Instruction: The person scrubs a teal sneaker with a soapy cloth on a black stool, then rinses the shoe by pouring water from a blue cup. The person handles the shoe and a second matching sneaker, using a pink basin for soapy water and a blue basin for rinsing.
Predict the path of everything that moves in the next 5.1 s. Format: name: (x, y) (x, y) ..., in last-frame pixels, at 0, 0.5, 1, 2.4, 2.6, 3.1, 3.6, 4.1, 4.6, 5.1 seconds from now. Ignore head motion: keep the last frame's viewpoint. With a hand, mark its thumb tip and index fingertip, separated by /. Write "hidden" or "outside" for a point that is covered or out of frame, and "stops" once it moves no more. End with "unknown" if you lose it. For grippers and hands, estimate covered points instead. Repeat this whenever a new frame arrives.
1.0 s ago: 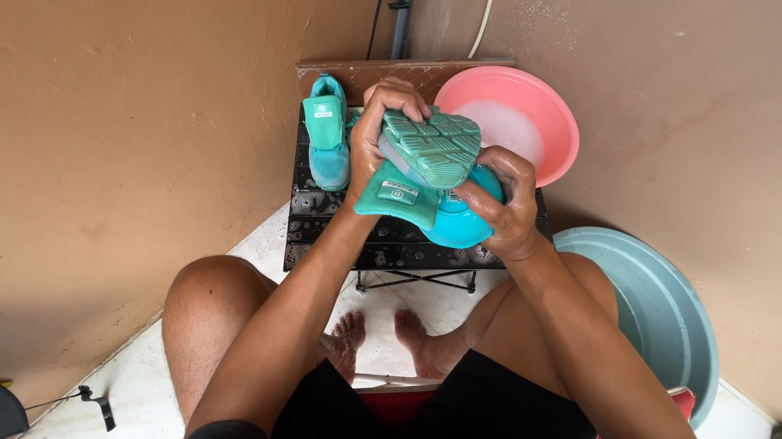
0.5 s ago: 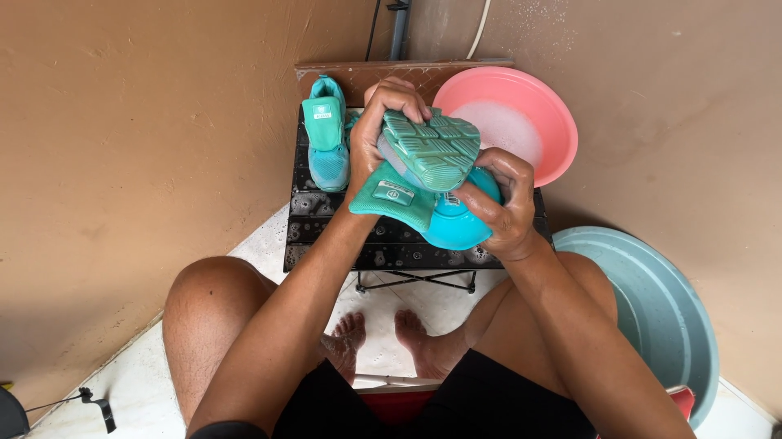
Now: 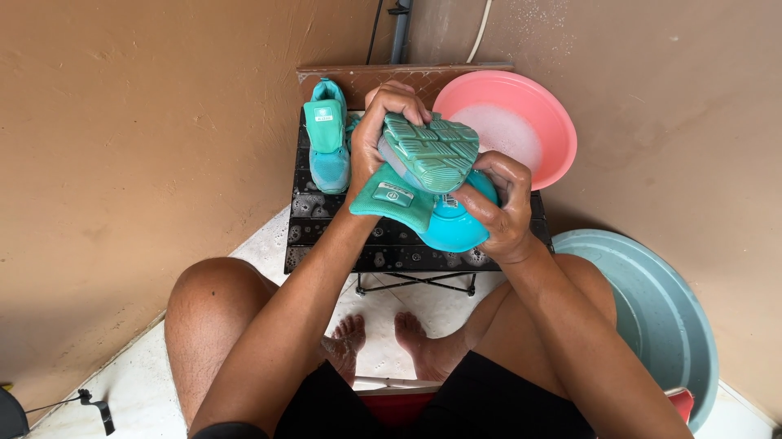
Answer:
teal sneaker: (415, 165) (414, 164) (414, 163) (405, 202) (405, 202) (405, 202) (405, 202) (404, 202) (400, 204) (400, 210)
blue plastic cup: (459, 217) (459, 217) (456, 216) (587, 282) (568, 292) (531, 302) (595, 222) (469, 191) (446, 207) (453, 209)
left hand: (417, 140)/(419, 127) (439, 151)/(417, 123) (437, 152)/(416, 123) (534, 256)/(545, 246) (538, 258)/(545, 247) (540, 254)/(548, 245) (527, 226)/(534, 222) (431, 258)/(416, 254) (441, 262)/(431, 242) (421, 277)/(417, 244)
right hand: (448, 192)/(455, 186) (439, 210)/(453, 182) (434, 211)/(451, 181) (596, 292)/(605, 278) (569, 302)/(589, 290) (534, 308)/(546, 305) (605, 232)/(604, 219) (484, 193)/(470, 187) (463, 196)/(453, 191) (473, 198)/(463, 188)

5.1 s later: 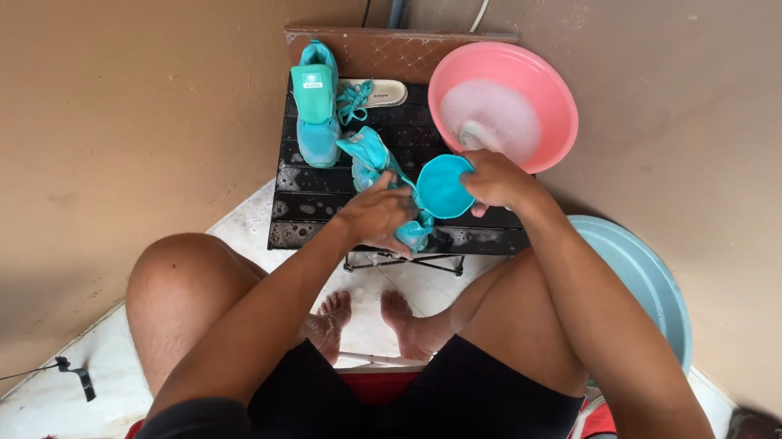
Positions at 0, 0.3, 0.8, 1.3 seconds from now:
blue plastic cup: (445, 187) (435, 172) (413, 147) (399, 145)
left hand: (409, 255)/(406, 221) (429, 221)/(400, 200) (395, 177)/(350, 178) (383, 176)/(348, 151)
right hand: (466, 176)/(457, 165) (455, 169)/(451, 156) (441, 149)/(432, 118) (422, 157)/(395, 116)

